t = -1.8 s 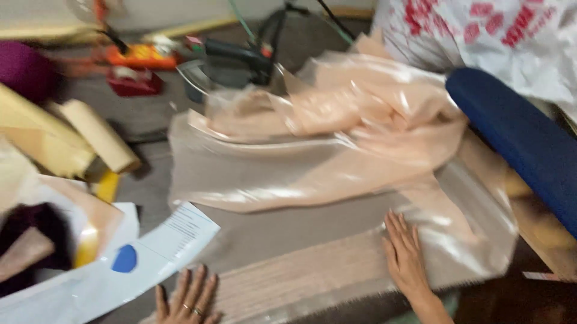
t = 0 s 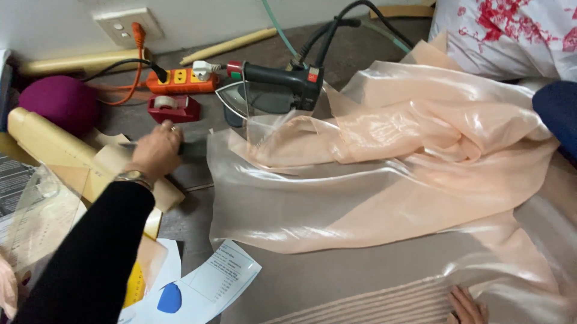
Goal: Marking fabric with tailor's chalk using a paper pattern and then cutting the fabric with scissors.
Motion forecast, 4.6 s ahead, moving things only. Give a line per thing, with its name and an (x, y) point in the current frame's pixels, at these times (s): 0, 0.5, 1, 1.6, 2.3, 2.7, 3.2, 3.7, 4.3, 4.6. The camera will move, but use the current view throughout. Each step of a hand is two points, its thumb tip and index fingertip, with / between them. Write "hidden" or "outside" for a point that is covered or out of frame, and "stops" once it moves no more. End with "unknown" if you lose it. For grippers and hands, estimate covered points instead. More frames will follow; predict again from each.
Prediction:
green-handled tailor's scissors: (179, 148) (172, 239) (166, 316) outside (491, 313) (491, 304) (491, 297) (488, 292) (491, 291) (524, 293)
curved white paper pattern: (185, 299) (185, 299) (185, 299) (185, 299) (185, 299) outside outside outside stops
sheer peach fabric with pleats: (379, 221) (379, 221) (379, 221) (379, 221) (379, 221) (381, 227) (380, 229) (371, 234) (355, 237) (356, 242)
right hand: (452, 314)/(448, 296) (462, 315)/(457, 295) outside/(466, 305) outside outside/(485, 317) (475, 308)/(485, 311) (473, 305)/(481, 304) (471, 304)/(479, 298) (473, 303)/(476, 297) (498, 305)/(504, 299)

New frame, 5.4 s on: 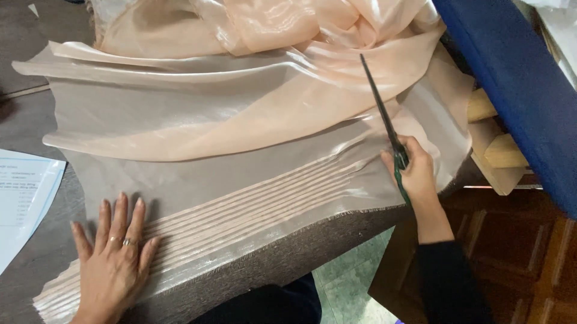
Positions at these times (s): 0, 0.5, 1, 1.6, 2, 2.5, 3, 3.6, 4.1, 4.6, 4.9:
green-handled tailor's scissors: (391, 133) (392, 169) (391, 158) (393, 158) (394, 157) (399, 154) (401, 148) (401, 148) (404, 150) (361, 150) (197, 151)
sheer peach fabric with pleats: (248, 144) (252, 141) (262, 143) (252, 142) (268, 137) (278, 129) (278, 128) (280, 129) (282, 131) (257, 131) (252, 132)
left hand: (159, 245)/(141, 201) (132, 282)/(107, 243) (133, 279)/(110, 241) (133, 279)/(110, 241) (133, 277)/(108, 239) (133, 273)/(105, 239) (126, 272)/(95, 240) (118, 249)/(102, 228) (84, 230)/(84, 206) (89, 229)/(86, 203) (93, 231)/(95, 203)
right hand: (381, 153)/(387, 141) (379, 188)/(382, 185) (379, 179)/(386, 177) (379, 176)/(387, 174) (381, 179)/(387, 175) (387, 174)/(393, 171) (391, 172)/(396, 169) (390, 171)/(395, 171) (392, 171)/(397, 170) (350, 174)/(349, 168) (206, 178)/(202, 168)

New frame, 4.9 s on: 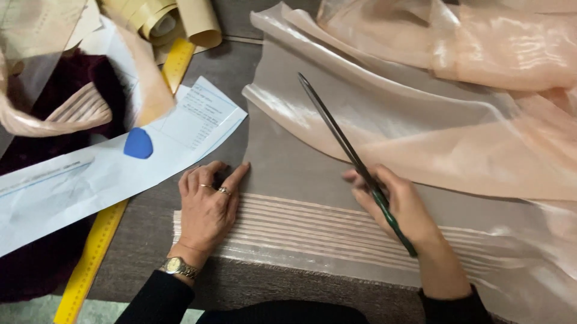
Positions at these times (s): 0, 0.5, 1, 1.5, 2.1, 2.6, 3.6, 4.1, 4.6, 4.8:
green-handled tailor's scissors: (358, 165) (342, 146) stops
yellow ruler: (121, 184) (121, 184) (121, 184) (121, 184) (121, 184) (121, 184) (132, 205) (118, 270) outside outside
left hand: (233, 188)/(246, 165) (231, 188)/(245, 164) (230, 186)/(244, 164) (230, 185)/(244, 164) (230, 186)/(244, 164) (166, 212)/(159, 192) (122, 257)/(95, 224) (137, 287)/(112, 276) outside outside
right hand: (354, 194)/(353, 182) (335, 170)/(335, 164) stops

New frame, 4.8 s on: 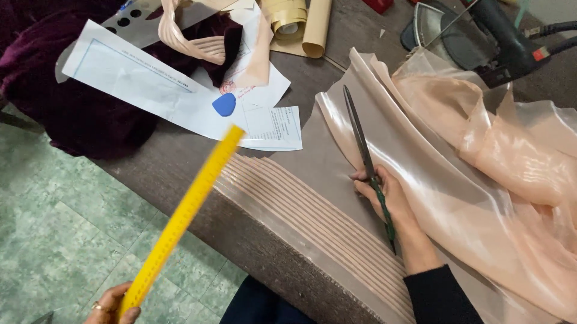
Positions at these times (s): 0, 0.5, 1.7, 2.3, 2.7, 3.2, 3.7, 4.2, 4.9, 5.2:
green-handled tailor's scissors: (370, 169) (362, 164) (363, 163) (363, 162) (363, 163) (364, 163) (365, 166) (371, 153) (314, 72) (299, 54)
yellow ruler: (135, 295) (184, 259) (197, 274) (198, 271) (197, 269) (197, 269) (181, 174) (210, 144) stops
left hand: (143, 303)/(134, 286) (187, 262)/(186, 246) (205, 265)/(201, 270) (205, 262)/(199, 269) (205, 261)/(201, 269) (205, 262)/(201, 268) (199, 178)/(178, 163) (239, 158)/(234, 148) (263, 152)/(256, 143) (262, 153)/(257, 146)
right hand: (356, 183)/(360, 180) (351, 182)/(356, 179) (354, 185)/(358, 180) (354, 185)/(358, 180) (354, 185)/(357, 180) (355, 184)/(358, 180) (355, 186)/(359, 180) (360, 170)/(370, 166) (315, 96)/(318, 72) (313, 70)/(298, 50)

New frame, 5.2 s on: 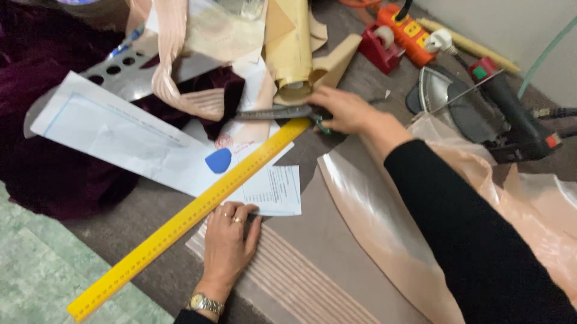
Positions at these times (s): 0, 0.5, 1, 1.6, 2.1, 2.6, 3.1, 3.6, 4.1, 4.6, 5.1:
sheer peach fabric with pleats: (397, 248) (397, 248) (413, 279) (426, 299) (428, 298) (429, 300) (429, 297) (428, 296) (441, 286) (452, 310) (447, 297)
left hand: (260, 219)/(254, 209) (267, 227)/(261, 221) (279, 254)/(273, 249) (289, 286)/(295, 269) (280, 293)/(299, 273) (301, 287)/(295, 278) (301, 290)/(298, 278) (301, 292)/(299, 279) (260, 267)/(257, 255) (306, 256)/(325, 239) (314, 245)/(325, 221)
right hand: (320, 127)/(305, 105) (319, 128)/(301, 105) (317, 241)/(313, 233) (321, 284)/(312, 245) (317, 277)/(323, 288) (318, 280)/(315, 286) (315, 277)/(316, 284) (314, 278)/(315, 286) (377, 264)/(370, 246) outside outside

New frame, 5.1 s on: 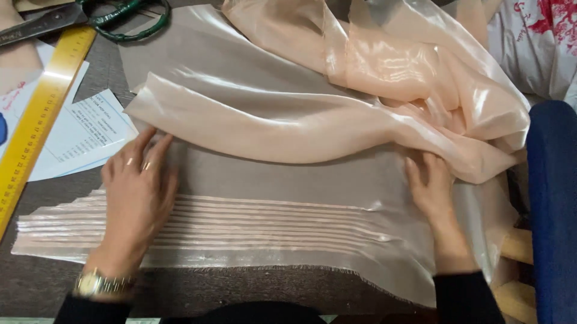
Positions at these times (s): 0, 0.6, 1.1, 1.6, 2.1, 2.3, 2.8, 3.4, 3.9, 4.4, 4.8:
sheer peach fabric with pleats: (316, 153) (324, 166) (323, 169) (324, 182) (331, 184) (332, 185) (331, 185) (332, 184) (342, 187) (339, 181) (342, 179)
left hand: (170, 171)/(166, 139) (119, 251)/(110, 217) (124, 252)/(114, 219) (130, 258)/(116, 221) (131, 261)/(116, 227) (131, 262)/(116, 226) (130, 262)/(117, 226) (129, 262)/(117, 226) (132, 262)/(115, 225) (129, 260)/(110, 223) (128, 258)/(107, 220)
right hand: (409, 161)/(414, 145) (395, 229)/(402, 203) (394, 228)/(401, 200) (404, 233)/(407, 208) (387, 279)/(396, 251) (396, 273)/(402, 243) (397, 266)/(401, 239) (396, 265)/(402, 239) (395, 267)/(402, 239) (395, 267)/(405, 240) (401, 265)/(407, 250)

